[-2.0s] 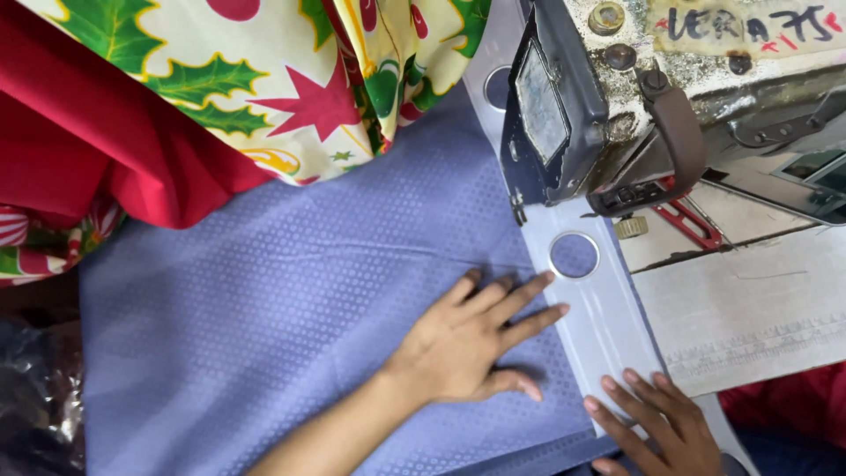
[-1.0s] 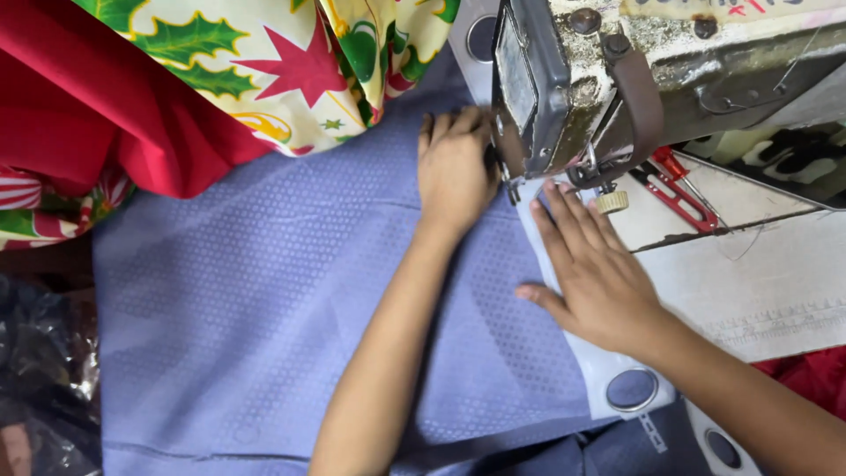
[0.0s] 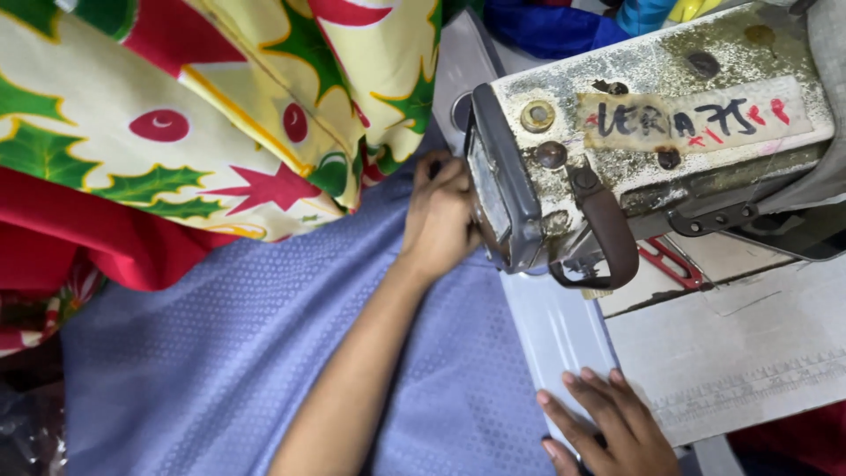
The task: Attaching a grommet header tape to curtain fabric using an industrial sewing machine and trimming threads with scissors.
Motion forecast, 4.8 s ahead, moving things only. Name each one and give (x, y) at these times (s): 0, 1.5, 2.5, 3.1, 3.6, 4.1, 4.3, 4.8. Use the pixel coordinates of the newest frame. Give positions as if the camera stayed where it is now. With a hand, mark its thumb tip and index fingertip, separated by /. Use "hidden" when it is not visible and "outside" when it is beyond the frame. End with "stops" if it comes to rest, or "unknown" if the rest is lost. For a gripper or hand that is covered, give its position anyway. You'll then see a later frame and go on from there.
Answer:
lavender patterned curtain fabric: (311, 344) (312, 357) (314, 407) (333, 427) (350, 386) (358, 375) (358, 374) (346, 364)
white grommet header tape: (562, 337) (570, 364) (600, 363) (612, 435) (618, 412) (615, 407) (613, 401) (595, 376)
left hand: (477, 225)/(473, 212) (485, 116)/(469, 129) (205, 317)/(157, 282) (476, 267)/(486, 221) (494, 235)/(486, 214) (496, 218)/(492, 220) (500, 209)/(496, 208) (506, 197)/(496, 192)
right hand: (546, 441)/(541, 398) (534, 386)/(525, 328) outside/(667, 392) (525, 368)/(541, 290) (538, 385)/(540, 296) (541, 383)/(543, 300) (539, 381)/(541, 299) (552, 400)/(546, 325)

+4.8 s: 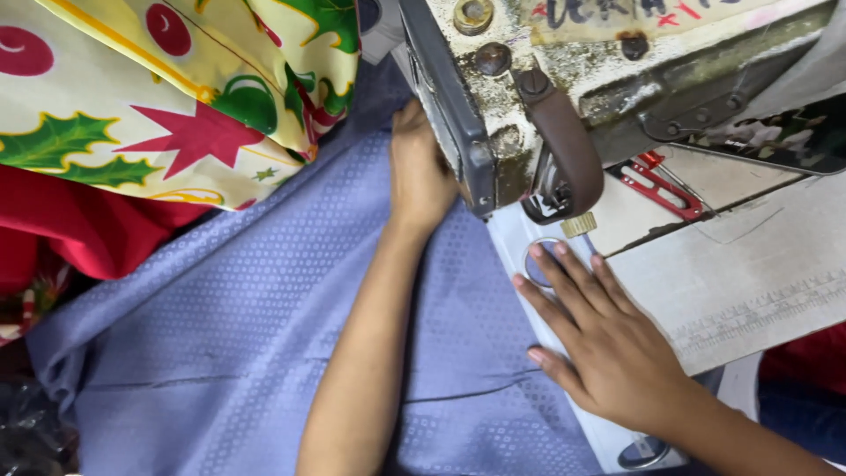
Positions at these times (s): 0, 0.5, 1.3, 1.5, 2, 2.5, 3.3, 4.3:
lavender patterned curtain fabric: (311, 337) (302, 320) (290, 289) (290, 286) (344, 320) (343, 326) (355, 366) (340, 338)
white grommet header tape: (568, 324) (561, 302) (567, 314) (561, 316) (573, 311) (576, 303) (591, 321) (593, 320)
left hand: (467, 146)/(456, 141) (459, 125)/(441, 128) (427, 61)/(436, 55) (425, 54)/(433, 48) (457, 81)/(457, 56) unknown
right hand: (528, 352)/(514, 276) (527, 345)/(513, 270) (602, 295)/(541, 262) (610, 305)/(548, 262) (605, 312)/(543, 258) (648, 441)/(653, 400) (705, 435)/(740, 440) (622, 453)/(609, 425)

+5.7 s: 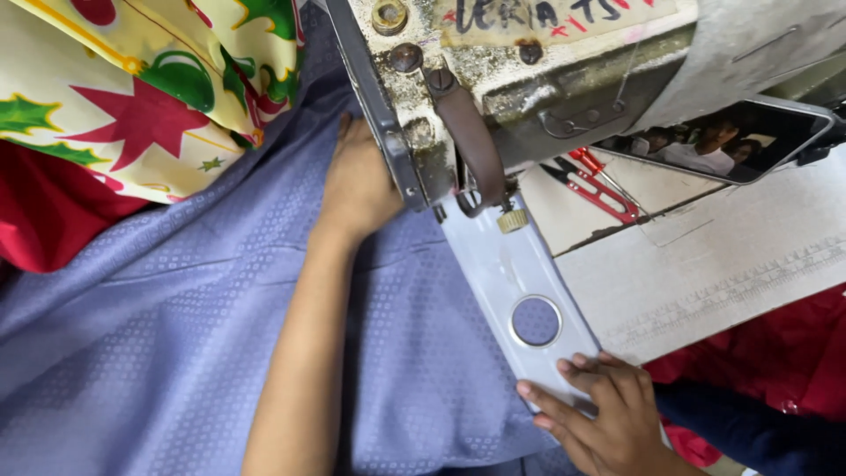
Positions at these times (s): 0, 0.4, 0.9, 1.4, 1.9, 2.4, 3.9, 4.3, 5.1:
lavender patterned curtain fabric: (264, 331) (265, 343) (268, 329) (275, 317) (274, 318) (294, 325) (281, 328) (265, 323) (243, 316)
left hand: (428, 178)/(416, 129) (414, 158)/(406, 151) (403, 139)/(386, 159) (403, 131)/(395, 131) (398, 179)/(393, 149) (171, 428)/(108, 392) (419, 172)/(407, 183) (399, 181)/(399, 171) (394, 151)/(393, 135)
right hand: (533, 416)/(524, 385) (537, 414)/(530, 396) (530, 412)/(523, 389) (517, 409)/(515, 371) (513, 406)/(509, 360) (467, 347)/(465, 257) (509, 445)/(509, 376) (521, 437)/(510, 401) (504, 399)/(500, 365)

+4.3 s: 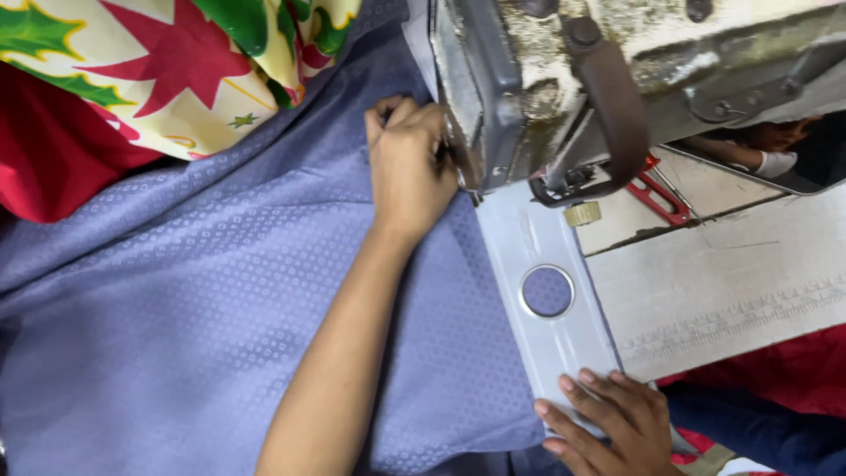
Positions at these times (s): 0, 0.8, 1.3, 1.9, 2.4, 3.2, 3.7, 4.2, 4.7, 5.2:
lavender patterned curtain fabric: (284, 304) (262, 295) (273, 287) (271, 265) (377, 305) (338, 308) (357, 321) (311, 326) (274, 330) (280, 297)
white grommet header tape: (550, 304) (549, 295) (552, 285) (556, 285) (590, 304) (552, 320) (601, 344) (586, 314) (555, 294) (551, 281)
left hand: (440, 160)/(443, 150) (440, 126)/(444, 107) (448, 85)/(442, 59) (448, 38)/(430, 28) (409, 258)/(389, 194) (127, 280)/(40, 240) (263, 301)/(237, 268) (474, 178)/(469, 141) (458, 158)/(457, 120) (449, 146)/(457, 115)
right hand: (547, 444)/(538, 405) (533, 403)/(533, 368) (531, 379)/(530, 330) (527, 355)/(521, 291) (633, 367)/(634, 361) outside/(636, 439) (710, 416)/(709, 370) (545, 404)/(552, 311) (550, 427)/(544, 385) (533, 386)/(536, 363)

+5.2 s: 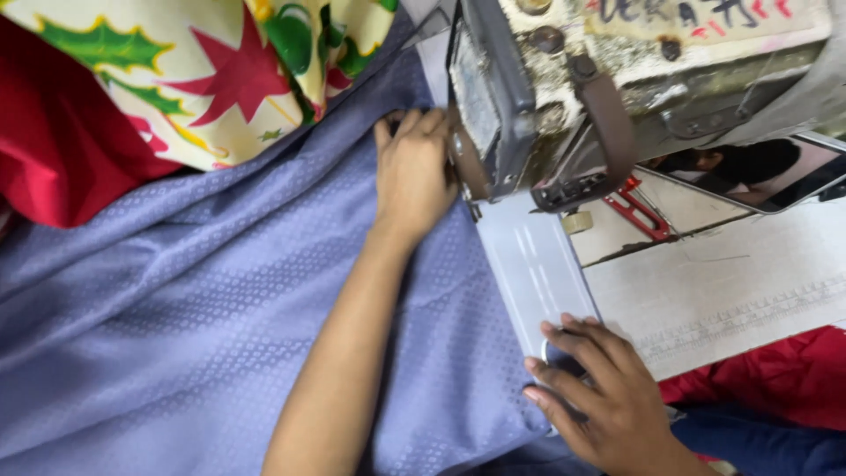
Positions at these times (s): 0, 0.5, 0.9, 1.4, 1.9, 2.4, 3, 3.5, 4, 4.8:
lavender patterned curtain fabric: (284, 304) (297, 285) (303, 271) (285, 326) (279, 338) (275, 310) (273, 294) (260, 286) (266, 264) (296, 283)
white grommet header tape: (542, 291) (552, 300) (555, 311) (558, 309) (557, 312) (545, 302) (541, 298) (540, 299) (540, 289) (535, 296)
left hand: (446, 165)/(454, 137) (455, 137)/(448, 115) (459, 100)/(446, 98) (461, 164)/(452, 133) (446, 190)/(454, 183) (442, 193)/(457, 189) (442, 165)/(435, 160) (442, 127)/(442, 110) (435, 101)/(431, 94) (433, 103)/(431, 70)
right hand: (527, 390)/(529, 367) (543, 388)/(530, 347) (560, 422)/(547, 388) (554, 412)/(545, 381) (563, 435)/(554, 407) (544, 422)/(540, 401) (531, 408)/(528, 382) (520, 382)/(516, 355) (510, 369)/(510, 336) (523, 351)/(527, 316)

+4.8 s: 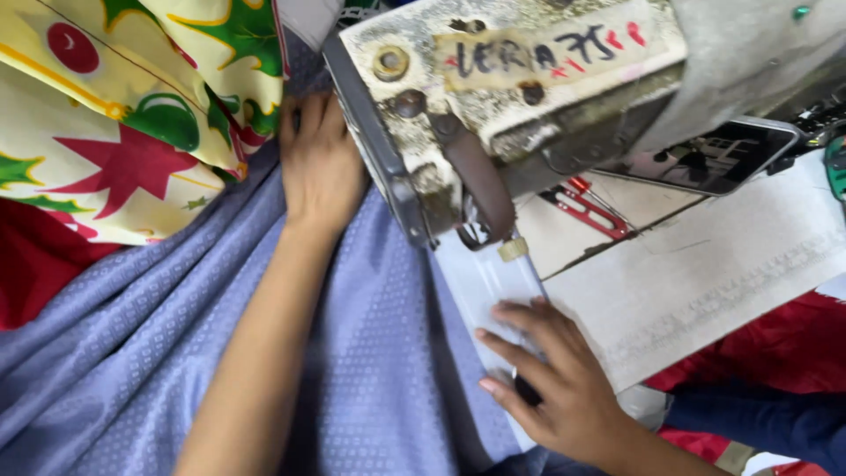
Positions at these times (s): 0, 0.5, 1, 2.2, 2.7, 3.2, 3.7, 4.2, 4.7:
lavender patterned curtain fabric: (251, 350) (289, 343) (303, 346) (273, 376) (280, 354) (275, 350) (275, 337) (282, 364) (289, 362)
white grommet header tape: (502, 317) (516, 320) (509, 326) (529, 340) (527, 319) (532, 321) (531, 321) (537, 325) (536, 328)
left hand: (369, 144)/(363, 112) (185, 431)/(166, 406) (173, 382)/(122, 324) (404, 225)/(407, 218) (402, 216)/(399, 214) (403, 216)/(386, 213) (412, 210)/(408, 197) (410, 195)/(394, 188) (412, 198)/(390, 202)
right hand: (493, 379)/(492, 343) (578, 416)/(575, 395) outside/(549, 450) (506, 408)/(498, 336) (500, 387)/(494, 328) (492, 366)/(484, 310) (487, 347)/(479, 290) (512, 408)/(504, 330) (555, 450)/(542, 415)

